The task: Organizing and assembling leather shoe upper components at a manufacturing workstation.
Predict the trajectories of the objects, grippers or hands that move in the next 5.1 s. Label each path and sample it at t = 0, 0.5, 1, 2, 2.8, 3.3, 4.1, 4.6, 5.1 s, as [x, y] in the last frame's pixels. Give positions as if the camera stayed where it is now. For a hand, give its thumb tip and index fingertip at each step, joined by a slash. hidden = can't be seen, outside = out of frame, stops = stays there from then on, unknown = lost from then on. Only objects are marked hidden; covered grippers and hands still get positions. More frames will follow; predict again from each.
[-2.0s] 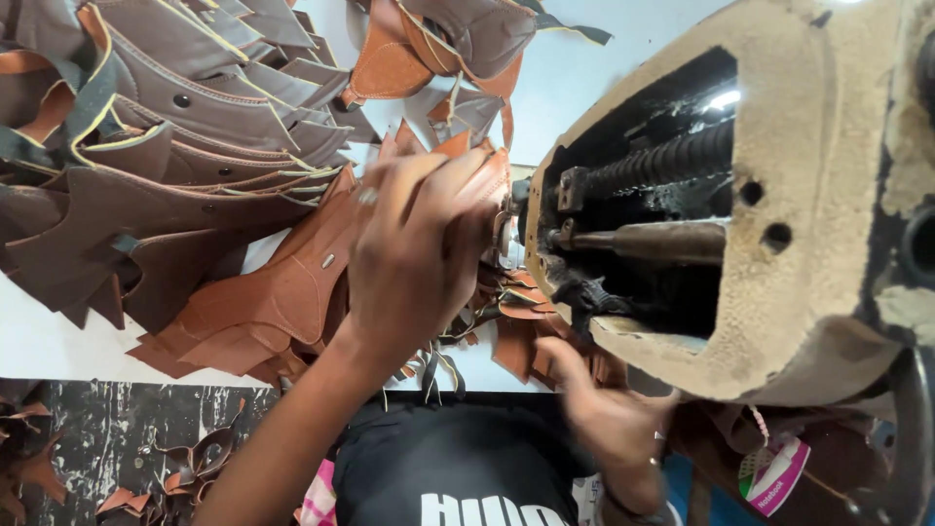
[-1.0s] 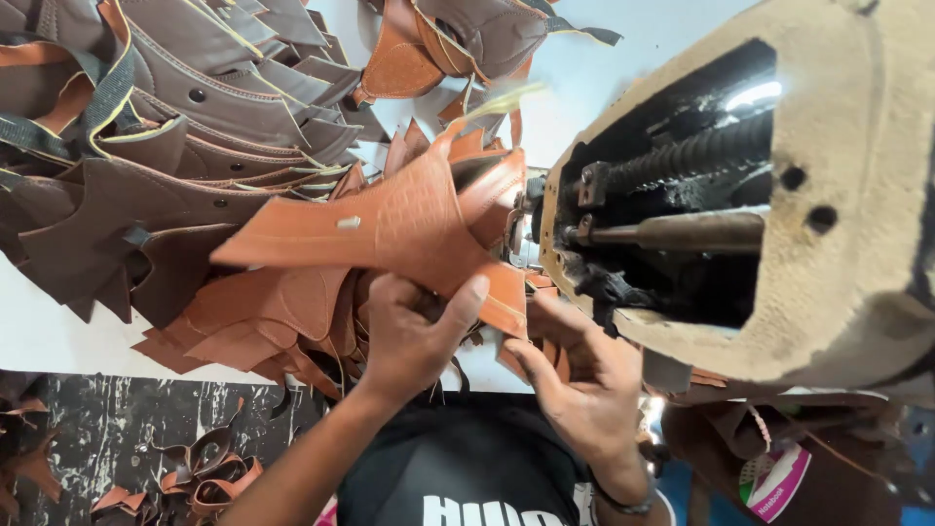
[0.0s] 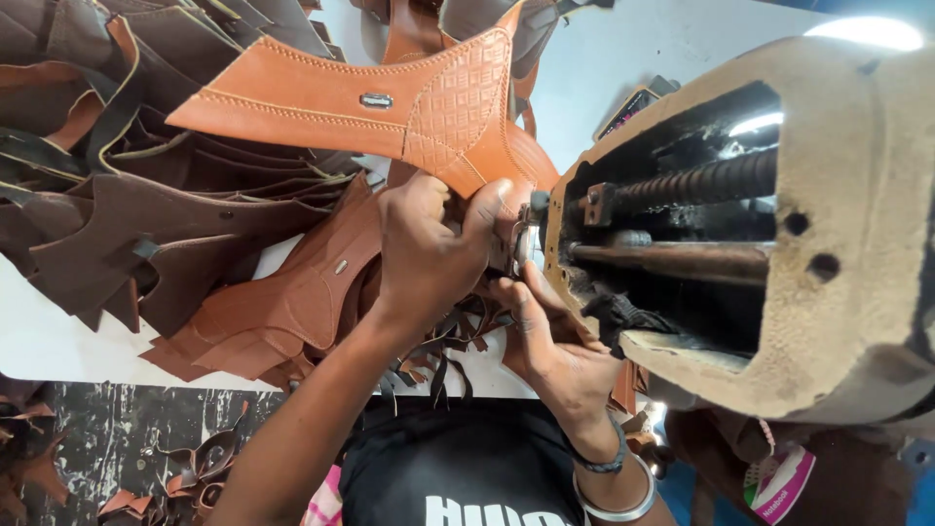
tan leather shoe upper: [431, 110] [411, 296] [473, 273] [491, 276] [496, 180] [491, 192] stops
tan leather shoe upper: hidden hidden hidden hidden hidden [606, 383] [407, 225] [415, 194] [429, 166]
left hand: [500, 183]/[487, 189] [483, 319]/[521, 348] [502, 394]/[529, 349] [493, 256]/[493, 258] [490, 235]/[482, 203] [559, 369]/[583, 329] [488, 312]/[493, 306] [491, 291]/[486, 292] [497, 254]/[501, 258]
right hand: [518, 302]/[524, 272] [421, 430]/[414, 375] [524, 383]/[530, 368] [463, 345]/[472, 347] [644, 353]/[659, 336] [688, 397]/[692, 377] [526, 356]/[549, 318] [511, 342]/[518, 316] [522, 320]/[528, 294]

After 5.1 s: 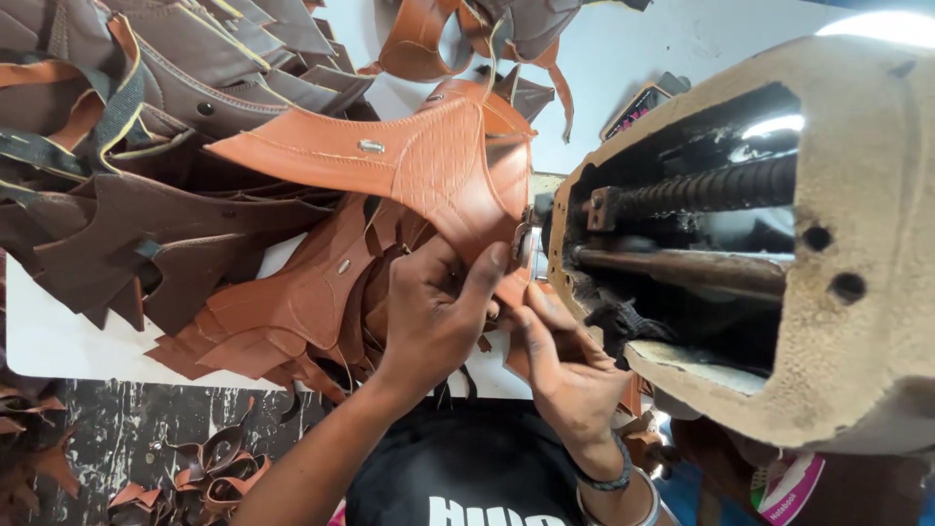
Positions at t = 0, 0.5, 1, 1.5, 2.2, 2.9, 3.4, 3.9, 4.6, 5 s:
tan leather shoe upper: [431, 161] [399, 126] [410, 296] [436, 289] [490, 269] [490, 256] [516, 199] [468, 182] stops
tan leather shoe upper: hidden hidden hidden hidden hidden hidden hidden hidden [412, 242] [420, 188]
left hand: [500, 251]/[505, 255] [501, 199]/[501, 213] [582, 385]/[583, 402] [603, 442]/[598, 425] [492, 270]/[491, 281] [500, 254]/[493, 250] [512, 185]/[514, 181] [527, 318]/[530, 308] [481, 308]/[478, 304] [497, 262]/[488, 245]
right hand: [526, 317]/[533, 291] [522, 316]/[522, 293] [408, 427]/[404, 361] [436, 390]/[465, 343] [490, 325]/[480, 324] [481, 328]/[481, 328] [489, 295]/[486, 276] [688, 357]/[705, 332] [522, 355]/[551, 303] [522, 324]/[534, 294]

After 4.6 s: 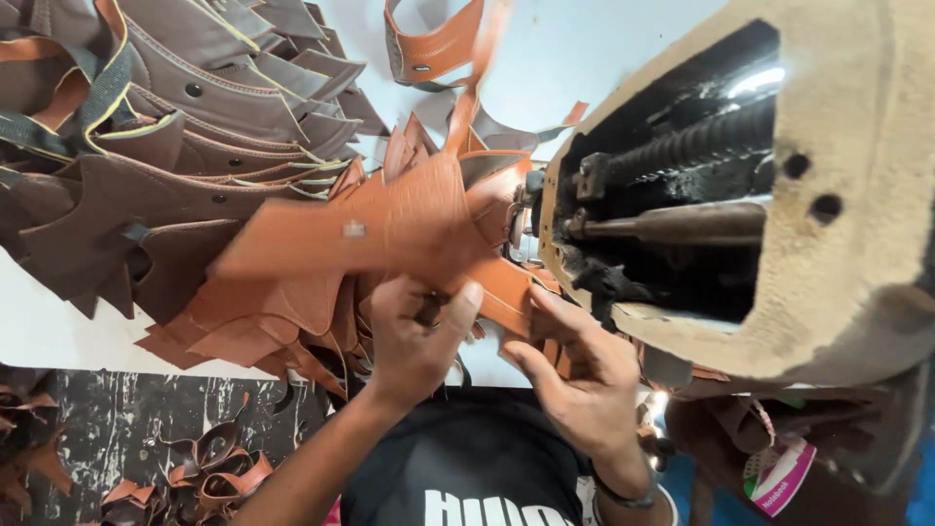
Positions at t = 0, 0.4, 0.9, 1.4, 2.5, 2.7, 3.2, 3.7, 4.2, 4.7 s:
tan leather shoe upper: [406, 226] [414, 172] [429, 110] [381, 255] [477, 231] [490, 247] [493, 251] [511, 179] [466, 173] [466, 173]
left hand: [475, 295]/[472, 291] [490, 248]/[482, 232] [506, 190]/[498, 199] [460, 243]/[486, 241] [485, 292]/[499, 280] [488, 257]/[473, 273] [487, 236]/[476, 243] [512, 163]/[502, 179] [505, 272]/[499, 263] [558, 364]/[570, 342]
right hand: [515, 343]/[545, 290] [516, 312]/[528, 282] [521, 291]/[527, 263] [451, 377]/[443, 342] [518, 299]/[516, 301] [505, 306]/[492, 303] [470, 318]/[473, 325] [489, 275]/[481, 263] [655, 412]/[649, 392] [658, 441]/[656, 403]

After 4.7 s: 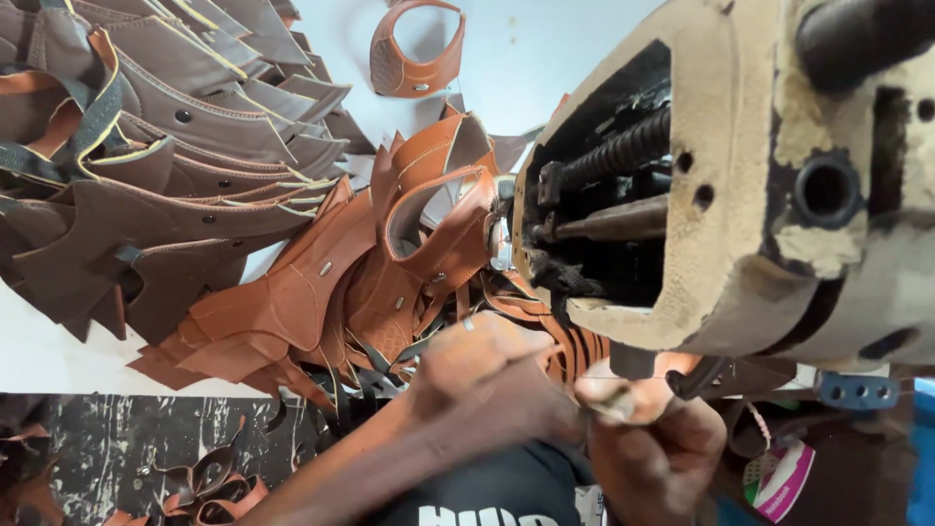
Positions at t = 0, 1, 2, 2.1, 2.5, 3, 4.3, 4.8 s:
tan leather shoe upper: [489, 416] [386, 145] [431, 257] [441, 256] [464, 266] [471, 232] [454, 202] [454, 202]
tan leather shoe upper: hidden hidden hidden hidden hidden hidden [502, 383] [397, 216]
left hand: [531, 360]/[541, 337] [472, 200]/[478, 225] [518, 392]/[511, 359] [493, 367]/[491, 347] [464, 257]/[464, 266] [468, 219]/[469, 226] [523, 356]/[536, 325] [460, 281]/[443, 256]
right hand: [625, 427]/[623, 391] [495, 298]/[504, 267] [500, 377]/[496, 366] [492, 368]/[493, 361] [467, 332]/[465, 336] [465, 310]/[469, 315] [620, 393]/[613, 359] [489, 332]/[507, 294]

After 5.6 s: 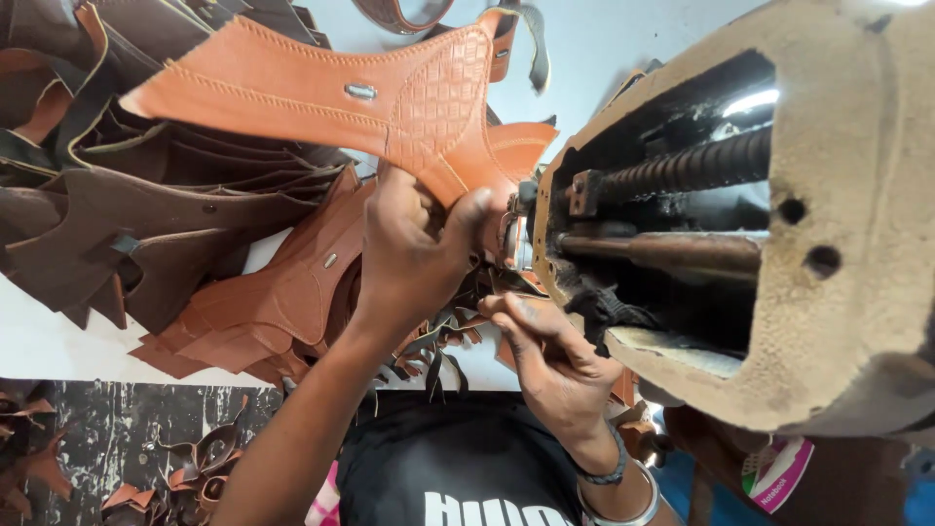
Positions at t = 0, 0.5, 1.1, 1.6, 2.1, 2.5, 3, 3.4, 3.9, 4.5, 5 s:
tan leather shoe upper: [416, 102] [365, 274] [450, 256] [490, 283] [495, 250] [495, 179] [403, 208] stops
tan leather shoe upper: hidden hidden hidden hidden hidden hidden hidden [496, 388] [387, 178] [396, 107] [357, 273]
left hand: [484, 191]/[462, 177] [443, 259]/[463, 242] [551, 424]/[541, 383] [484, 269]/[477, 279] [489, 214]/[485, 233] [491, 186]/[485, 164] [537, 317]/[536, 304] [524, 338]/[523, 315] [471, 258]/[459, 241] [482, 189]/[472, 197] [429, 256]/[456, 263]
right hand: [504, 322]/[506, 301] [420, 397]/[410, 356] [503, 389]/[508, 365] [469, 345]/[471, 339] [470, 312]/[474, 316] [512, 310]/[514, 289] [685, 413]/[690, 395] [624, 402]/[623, 354] [502, 318]/[518, 280] [504, 308]/[508, 279] [439, 386]/[434, 344]

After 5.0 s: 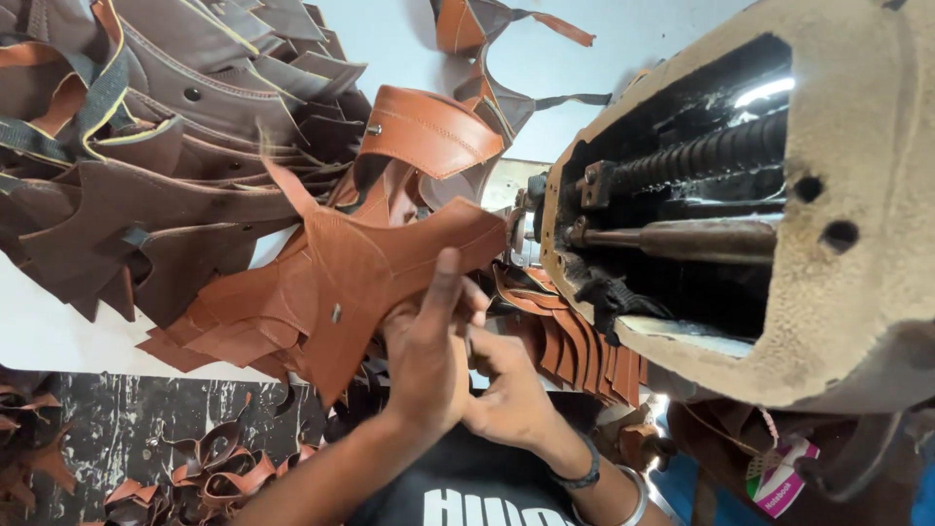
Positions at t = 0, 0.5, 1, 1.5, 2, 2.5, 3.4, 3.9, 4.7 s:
tan leather shoe upper: [373, 270] [446, 288] [494, 270] [493, 275] [507, 200] [489, 198] stops
tan leather shoe upper: hidden hidden hidden hidden hidden hidden [411, 231] [412, 174] [379, 158]
left hand: [443, 255]/[468, 263] [555, 360]/[565, 368] [496, 297]/[495, 299] [499, 245]/[486, 255] [513, 177]/[498, 203] [496, 266]/[500, 242] [501, 310]/[498, 302] [487, 258]/[487, 258] [493, 201]/[500, 211]
right hand: [447, 385]/[443, 343] [450, 389]/[441, 357] [498, 337]/[506, 339] [462, 337]/[467, 334] [480, 290]/[475, 285] [631, 331]/[633, 310] [517, 357]/[543, 307] [508, 323]/[520, 298] [472, 342]/[471, 320]

